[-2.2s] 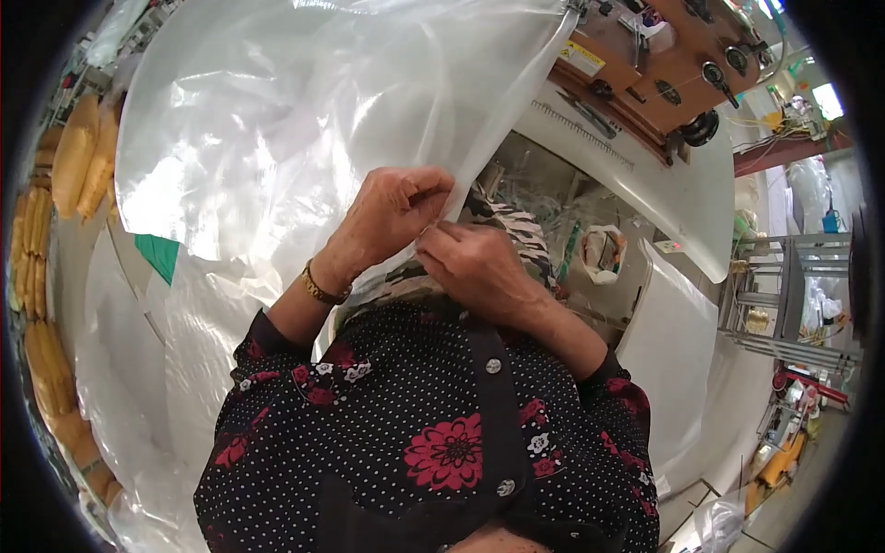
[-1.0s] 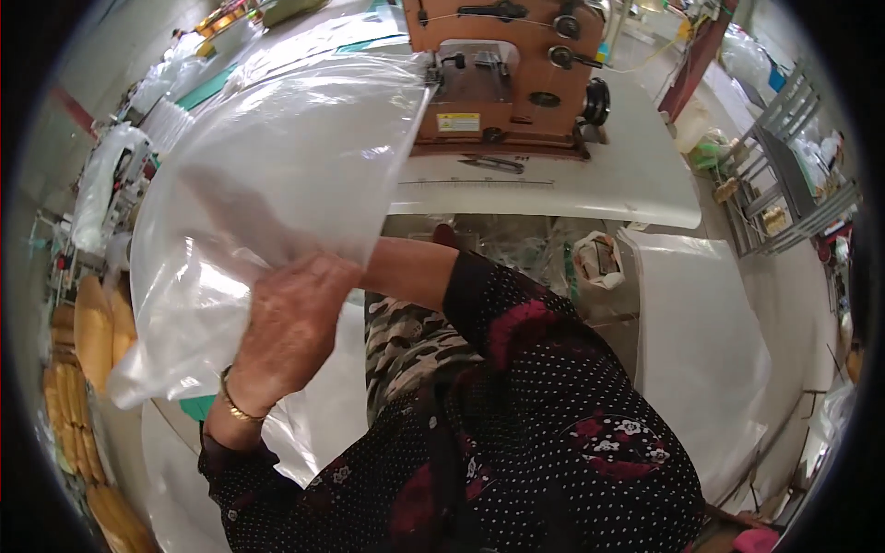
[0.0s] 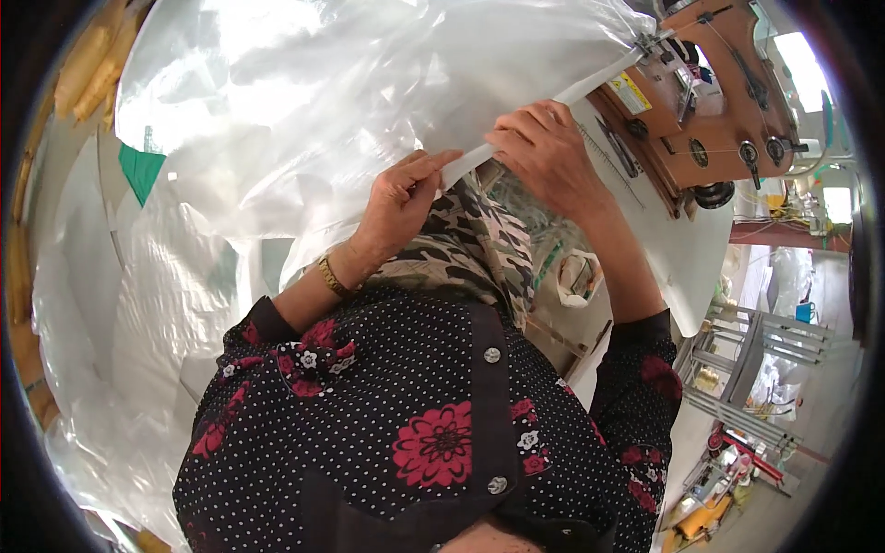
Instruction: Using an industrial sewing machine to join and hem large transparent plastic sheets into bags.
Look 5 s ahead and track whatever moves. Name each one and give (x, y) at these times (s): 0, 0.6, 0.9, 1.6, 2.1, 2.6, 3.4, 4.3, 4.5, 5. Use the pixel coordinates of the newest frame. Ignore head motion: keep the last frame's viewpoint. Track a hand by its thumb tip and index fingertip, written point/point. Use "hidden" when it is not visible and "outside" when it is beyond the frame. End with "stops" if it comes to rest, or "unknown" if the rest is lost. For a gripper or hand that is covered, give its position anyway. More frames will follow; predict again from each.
large transparent plastic bag: (346, 104) (336, 109) (345, 92) (413, 27) (416, 22) (374, 61) (381, 101) (347, 133) (350, 132) (363, 120)
left hand: (447, 179)/(457, 155) (444, 167)/(454, 153) (451, 182)/(467, 166) (525, 147)/(525, 146) (592, 85)/(590, 81) (464, 42)/(463, 24) (461, 50)/(461, 26) (157, 171)/(157, 164) (145, 158)/(141, 156) (428, 161)/(483, 161)
right hand: (505, 151)/(500, 140) (555, 110)/(560, 101) (583, 78)/(585, 64) (599, 82)/(605, 79) (610, 81)/(615, 71) (598, 101)/(604, 90) (484, 273)/(471, 243) (524, 226)/(530, 220) (520, 240)/(521, 233) (489, 267)/(493, 259)

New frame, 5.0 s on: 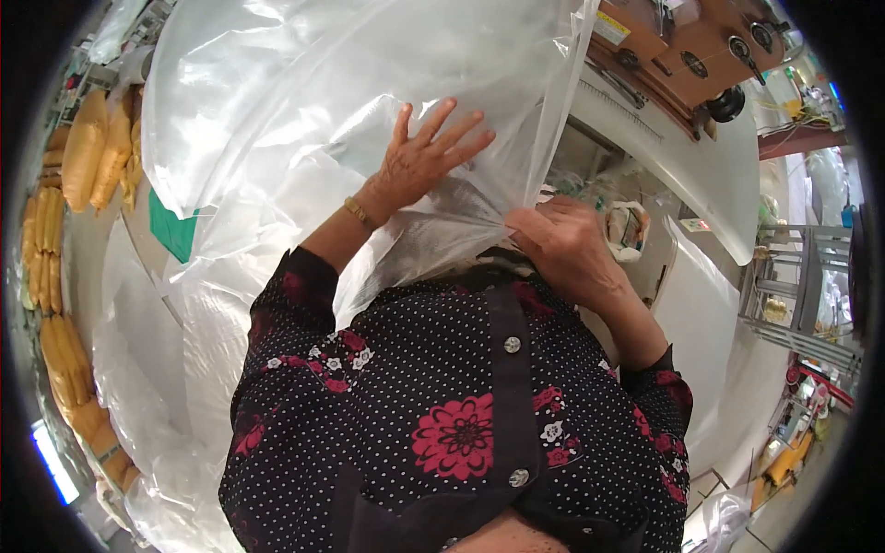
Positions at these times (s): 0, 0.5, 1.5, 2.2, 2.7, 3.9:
large transparent plastic bag: (359, 131) (359, 136) (344, 137) (353, 130) (349, 102) (339, 143)
left hand: (437, 151)/(487, 136) (449, 177)/(458, 168) (464, 188)/(471, 179) (453, 192)/(466, 182) (408, 156)/(415, 151) (455, 181)/(451, 185)
right hand: (517, 236)/(518, 227) (504, 243)/(506, 235) (456, 242)/(459, 234) (453, 247)/(454, 240) (489, 176)/(500, 152) (496, 172)/(481, 163)

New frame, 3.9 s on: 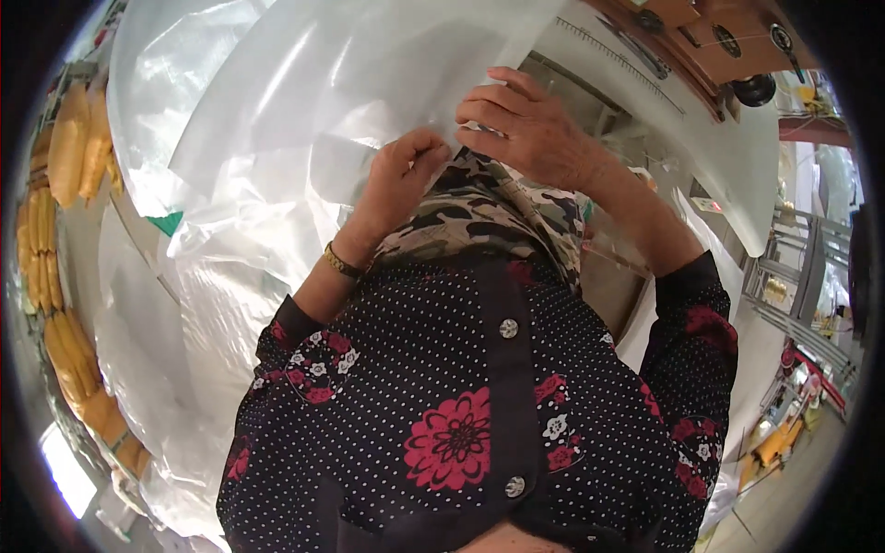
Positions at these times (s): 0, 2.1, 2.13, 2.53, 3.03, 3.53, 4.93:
large transparent plastic bag: (304, 118) (313, 78) (324, 59) (338, 12) outside outside outside
left hand: (442, 151)/(437, 154) (467, 164)/(480, 143) (474, 167)/(484, 147) (510, 104)/(522, 91) outside (548, 21)/outside outside
right hand: (488, 143)/(471, 133) outside outside outside outside outside outside

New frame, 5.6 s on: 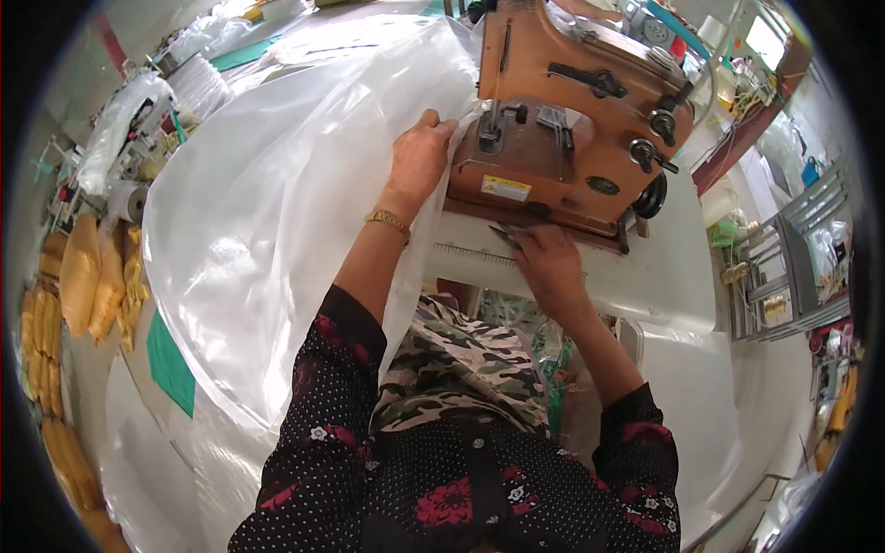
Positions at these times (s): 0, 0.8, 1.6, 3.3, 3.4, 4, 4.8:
large transparent plastic bag: (290, 221) (282, 232) (276, 249) (297, 298) (301, 310) (301, 295) (250, 343)
metal thread snips: (509, 236) (521, 230) (459, 166) (546, 241) stops
left hand: (444, 137)/(453, 132) (399, 144)/(393, 145) (394, 145)/(388, 145) (337, 382)/(298, 355) (323, 418)/(272, 399) (299, 399)/(257, 406) (305, 499)/(304, 439)
right hand: (517, 258)/(518, 239) (536, 256)/(531, 236) (462, 190)/(467, 151) (400, 226)/(394, 199) (394, 225)/(390, 195) (406, 224)/(401, 199) (375, 214)/(346, 210)

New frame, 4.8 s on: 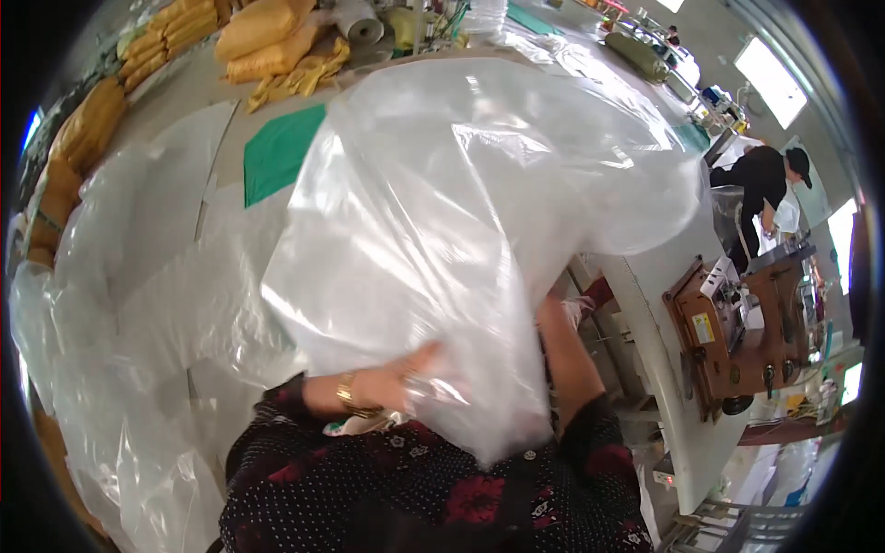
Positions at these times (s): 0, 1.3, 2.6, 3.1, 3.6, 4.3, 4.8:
large transparent plastic bag: (456, 235) (574, 312) (656, 363) (649, 360) (633, 384) (627, 375) (602, 347)
left hand: (416, 404)/(465, 354) (485, 16)/(494, 9) unknown
right hand: (598, 251)/(586, 228) (551, 212)/(540, 236) (666, 327)/(646, 340) (635, 459)/(633, 459) (617, 495)/(620, 507) (607, 516)/(603, 521) (616, 520)/(610, 521)

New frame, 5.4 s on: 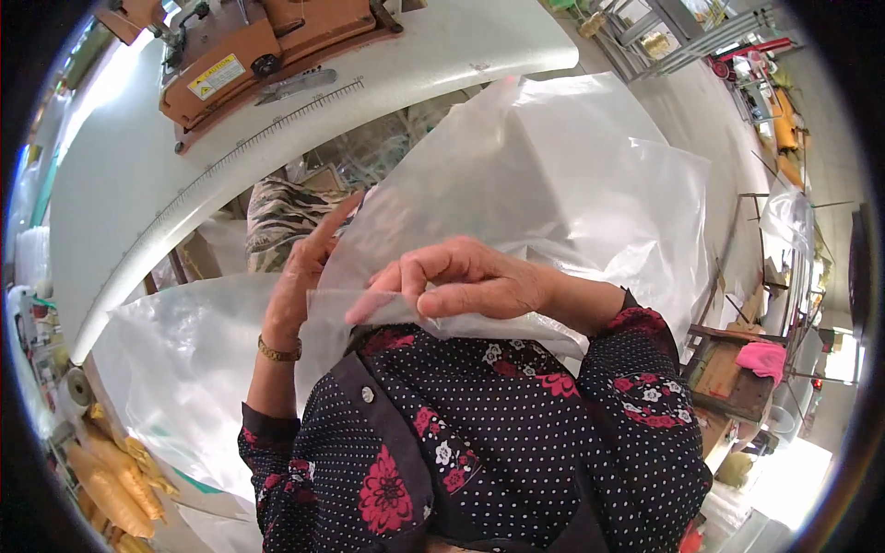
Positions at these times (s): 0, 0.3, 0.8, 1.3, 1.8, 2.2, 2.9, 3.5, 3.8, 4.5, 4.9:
large transparent plastic bag: (194, 373) (195, 379) (193, 385) (137, 422) hidden hidden hidden hidden (154, 527) (155, 515) (156, 524)
translucent plastic sheet panel: (519, 214) (514, 225) (509, 233) (263, 394) (199, 468) (188, 237) (137, 318) hidden (151, 524) (146, 481) (153, 486)
left hand: (354, 266)/(347, 186) (371, 259)/(375, 181) (356, 269)/(383, 242) (98, 480)/(91, 474) (70, 419)/(51, 406) (111, 214)/(107, 193) (139, 277)/(117, 289) (220, 433)/(196, 415) (226, 251)/(214, 241) (218, 243)/(200, 264) (222, 242)/(204, 264)
right hand: (416, 308)/(427, 312) (398, 343)/(406, 349) (390, 343)/(385, 353) (264, 371)/(216, 333) (470, 523)/(118, 470) (366, 225)/(361, 215) (268, 84)/(262, 84) (194, 135)/(194, 139) (245, 240)/(226, 242) (244, 228)/(244, 221) (228, 262)/(251, 235)

